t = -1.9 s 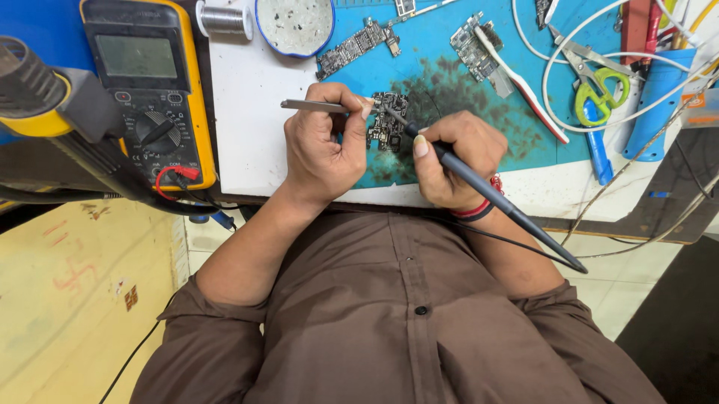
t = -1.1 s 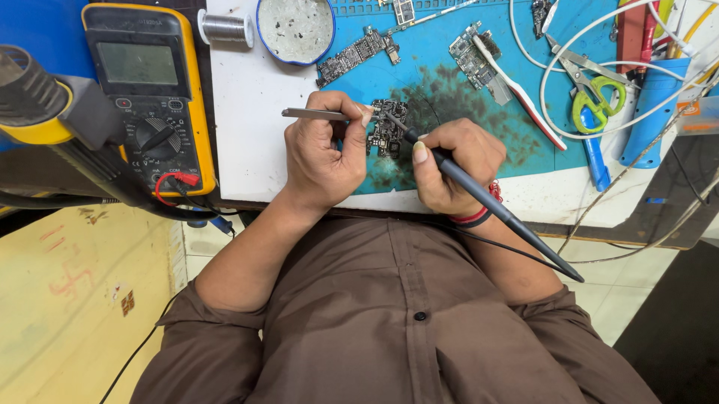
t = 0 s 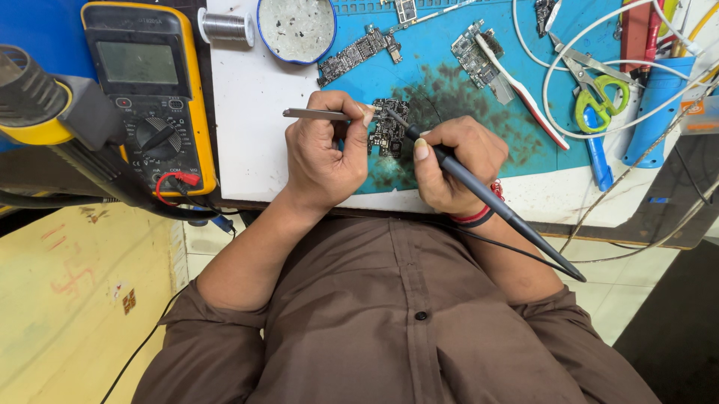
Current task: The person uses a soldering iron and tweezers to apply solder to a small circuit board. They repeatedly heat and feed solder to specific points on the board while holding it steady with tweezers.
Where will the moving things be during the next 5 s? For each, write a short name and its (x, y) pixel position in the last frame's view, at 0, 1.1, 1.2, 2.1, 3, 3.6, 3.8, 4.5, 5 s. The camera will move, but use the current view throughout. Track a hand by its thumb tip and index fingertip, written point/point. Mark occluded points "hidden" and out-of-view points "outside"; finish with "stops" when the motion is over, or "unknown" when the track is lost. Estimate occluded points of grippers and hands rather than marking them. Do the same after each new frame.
dark grey soldering iron: (472, 183) (473, 183) (473, 183) (473, 183) (473, 183) (473, 183) (472, 184) (421, 159) (472, 182)
right hand: (420, 136)/(431, 140) (422, 136)/(432, 140) (421, 135)/(432, 139) (422, 137)/(433, 141) (421, 136)/(432, 141) (422, 134)/(433, 140) (422, 136)/(433, 140) (406, 132)/(404, 103) (423, 137)/(429, 129)

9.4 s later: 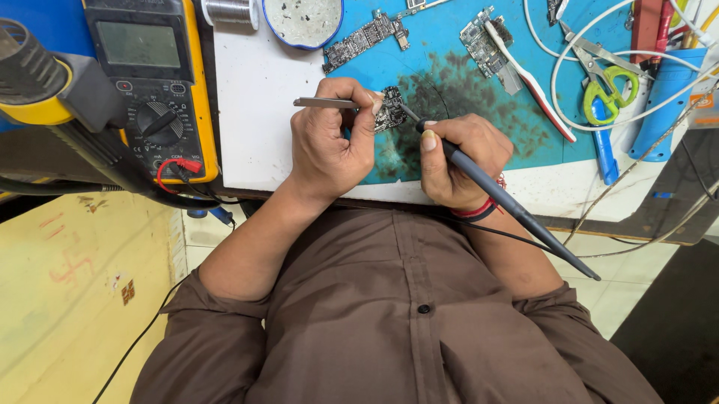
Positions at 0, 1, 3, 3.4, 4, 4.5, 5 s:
dark grey soldering iron: (481, 178) (481, 179) (476, 180) (476, 179) (475, 180) (475, 179) (413, 142)
metal tweezers: (339, 104) (340, 104) (339, 104) (339, 103) (339, 104) (340, 104) (312, 85)
small black circuit board: (389, 111) (389, 111) (389, 111) (389, 111) (389, 111) (389, 111) (373, 112)
left hand: (375, 97)/(365, 97) (374, 98)/(364, 98) (375, 98)/(365, 98) (375, 99)/(364, 99) (376, 99)/(365, 99) (375, 97)/(365, 98) (352, 80)/(338, 75)
right hand: (428, 126)/(434, 129) (427, 127)/(431, 129) (424, 128)/(429, 130) (422, 128)/(427, 128) (422, 129)/(427, 129) (424, 130)/(429, 130) (400, 128)/(392, 96)

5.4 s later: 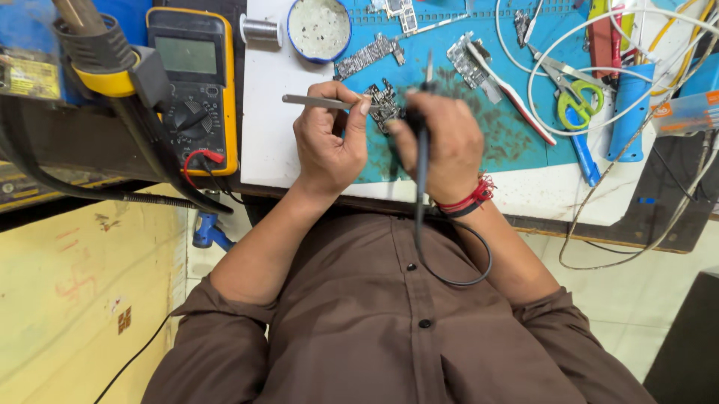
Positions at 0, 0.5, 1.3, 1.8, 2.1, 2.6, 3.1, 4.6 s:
dark grey soldering iron: (424, 151) (489, 182) (486, 189) (485, 189) (486, 190) (485, 191) stops
metal tweezers: (329, 103) (338, 103) (348, 114) stops
left hand: (364, 100)/(351, 97) (375, 104)/(363, 104) (382, 116)/(370, 113) stops
right hand: (397, 124)/(418, 91) (435, 137)/(437, 140) (429, 147)/(434, 152) stops

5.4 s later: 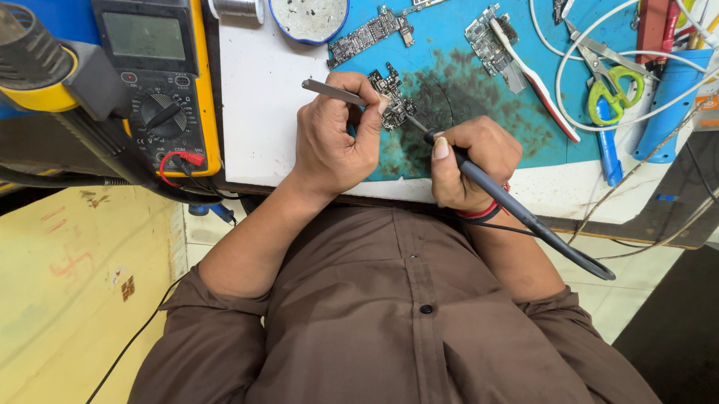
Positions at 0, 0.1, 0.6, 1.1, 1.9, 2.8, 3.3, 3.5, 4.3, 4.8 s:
dark grey soldering iron: (495, 191) (496, 191) (495, 190) (495, 190) (491, 190) (487, 190) (486, 191) (484, 190) (483, 189) (468, 170)
right hand: (441, 137)/(445, 142) (441, 136)/(446, 142) (442, 136)/(447, 143) (440, 136)/(444, 142) (436, 136)/(442, 142) (434, 137)/(441, 143) (434, 136)/(440, 141) (435, 136)/(440, 140) (433, 136)/(438, 139) (431, 122)/(436, 108)

